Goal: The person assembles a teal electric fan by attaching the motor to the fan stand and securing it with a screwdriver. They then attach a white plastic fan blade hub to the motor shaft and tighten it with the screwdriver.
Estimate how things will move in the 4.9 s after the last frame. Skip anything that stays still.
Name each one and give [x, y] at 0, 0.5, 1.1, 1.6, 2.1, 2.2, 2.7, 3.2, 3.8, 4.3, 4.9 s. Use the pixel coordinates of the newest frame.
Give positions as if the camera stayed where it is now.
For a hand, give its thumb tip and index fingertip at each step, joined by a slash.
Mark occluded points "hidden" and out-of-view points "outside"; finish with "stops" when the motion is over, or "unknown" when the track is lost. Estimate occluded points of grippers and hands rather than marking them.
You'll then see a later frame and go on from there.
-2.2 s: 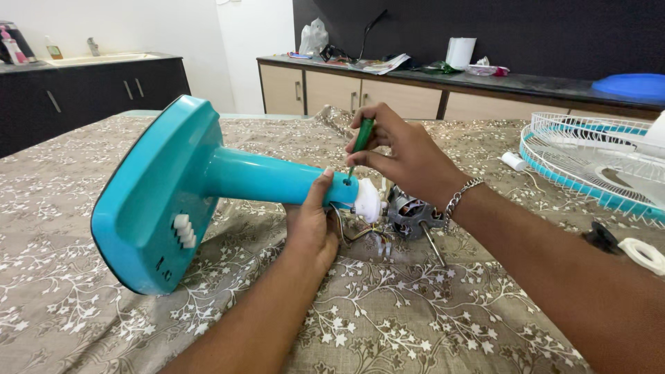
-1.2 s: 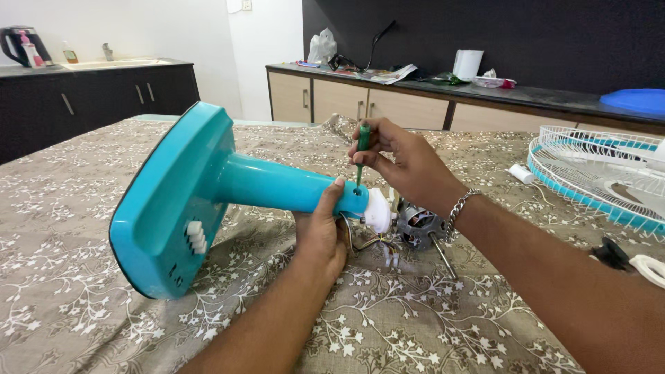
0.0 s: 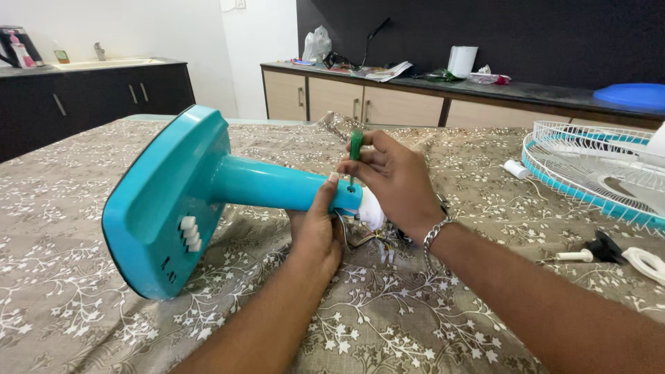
teal fan stand: [205, 188] [208, 188] [226, 181] [237, 178] [246, 168] [238, 171] [216, 181] [206, 182] stops
metal fan motor: [417, 215] [417, 215] [417, 215] [421, 215] [423, 215] [419, 214] [404, 213] [406, 208] [407, 209] [415, 190] [415, 204]
green screwdriver: [354, 154] [416, 129] [489, 222] [495, 225] [503, 230] stops
left hand: [334, 181]/[303, 176] [330, 179]/[306, 180] [308, 176]/[315, 185] [308, 179]/[318, 196] [307, 178]/[304, 184] [300, 174]/[302, 186] [286, 183]/[291, 211] [330, 229]/[325, 239] [305, 240]/[285, 233] [386, 243]/[415, 205] [390, 223]/[399, 212]
right hand: [349, 164]/[350, 148] [405, 134]/[410, 137] [466, 226]/[478, 206] [433, 175]/[435, 197] [422, 193]/[420, 189] [417, 197]/[419, 185] [400, 205]/[402, 184] [404, 203]/[402, 189] [406, 203]/[403, 186] [413, 209]/[428, 193] [389, 247]/[408, 177]

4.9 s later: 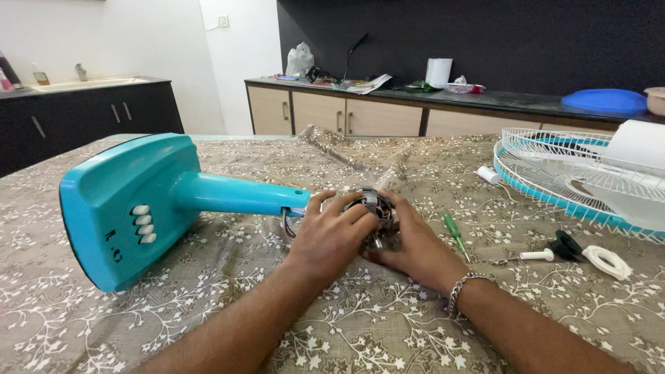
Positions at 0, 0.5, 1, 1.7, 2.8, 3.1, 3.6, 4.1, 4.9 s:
round white slotted plastic cover: hidden hidden hidden hidden hidden hidden [565, 156] [581, 55] [378, 215]
left hand: [363, 234]/[371, 223] [371, 219]/[369, 201] [370, 220]/[368, 211] [358, 251]/[354, 188] [357, 245]/[358, 188] [357, 253]/[354, 189] [361, 252]/[351, 184] [359, 255]/[347, 186] [359, 250]/[337, 199]
right hand: [363, 257]/[379, 188] [363, 255]/[382, 189] [359, 256]/[378, 186] [359, 257]/[383, 178] [486, 135]/[483, 141] [577, 143]/[572, 130] [562, 163]/[566, 152] [598, 66]/[596, 66] [407, 225]/[411, 208]

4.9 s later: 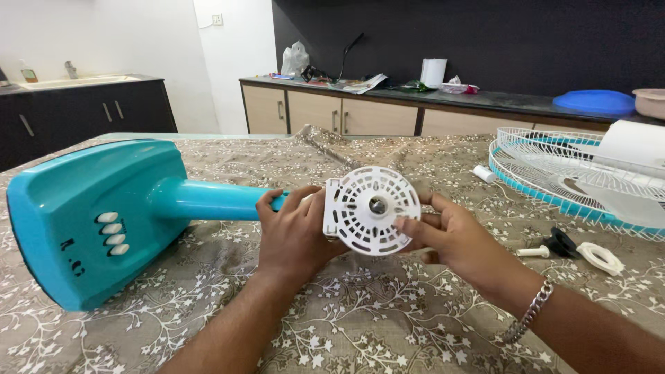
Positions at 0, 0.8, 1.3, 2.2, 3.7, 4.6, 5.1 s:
round white slotted plastic cover: [373, 210] [357, 207] [366, 207] [359, 199] stops
left hand: [354, 244]/[332, 193] [335, 238]/[308, 164] [359, 255]/[383, 160] [367, 209]/[351, 183] [362, 204]/[359, 192] [367, 205]/[357, 196] [367, 206]/[357, 201]
right hand: [402, 220]/[406, 203] [366, 205]/[363, 191] [368, 198]/[368, 183] [362, 199]/[361, 186] [363, 202]/[362, 186] [345, 253]/[368, 180] [348, 254]/[373, 181]

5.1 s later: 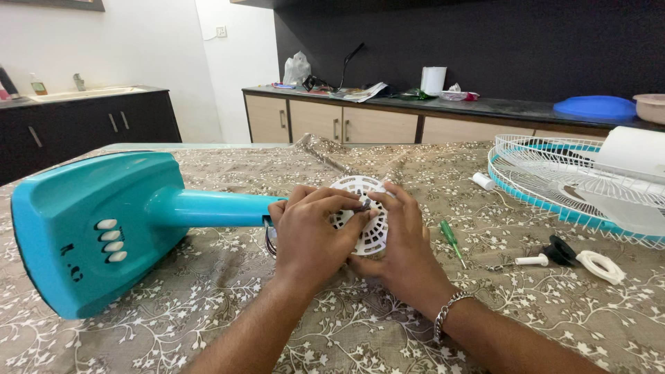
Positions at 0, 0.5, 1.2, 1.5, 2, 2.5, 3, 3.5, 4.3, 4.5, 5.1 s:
small metal screw: hidden hidden hidden [495, 269] [495, 269] [484, 266] [476, 258] [460, 221] [402, 212] [400, 214] [399, 185]
right hand: [350, 266]/[374, 192] [350, 266]/[374, 192] [408, 192]/[418, 180] [479, 216]/[487, 219] [495, 272]/[500, 264] [486, 271]/[500, 274] [480, 264]/[493, 266] [463, 223]/[464, 223] [408, 214]/[401, 213] [404, 221]/[398, 215] [402, 196]/[401, 186]

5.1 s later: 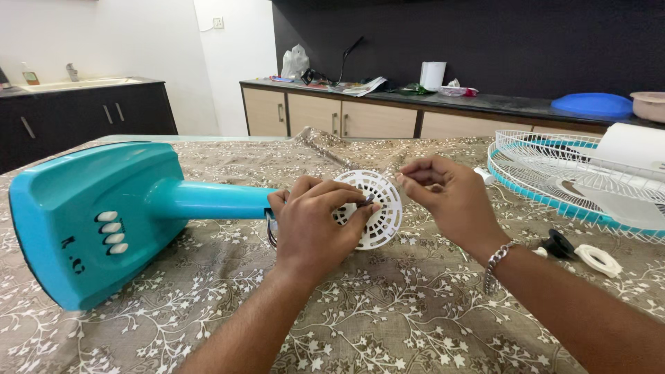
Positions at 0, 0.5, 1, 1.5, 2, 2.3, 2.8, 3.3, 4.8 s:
small metal screw: [400, 176] [366, 187] [359, 188] [360, 190] [358, 189] [357, 191] [359, 192] [364, 191] hidden
right hand: [404, 186]/[403, 176] [372, 191]/[371, 183] [369, 194]/[365, 183] [370, 194]/[364, 185] [371, 207]/[363, 192] [368, 204]/[364, 194] [369, 199]/[363, 191] [371, 195]/[369, 182] [369, 194]/[357, 187]

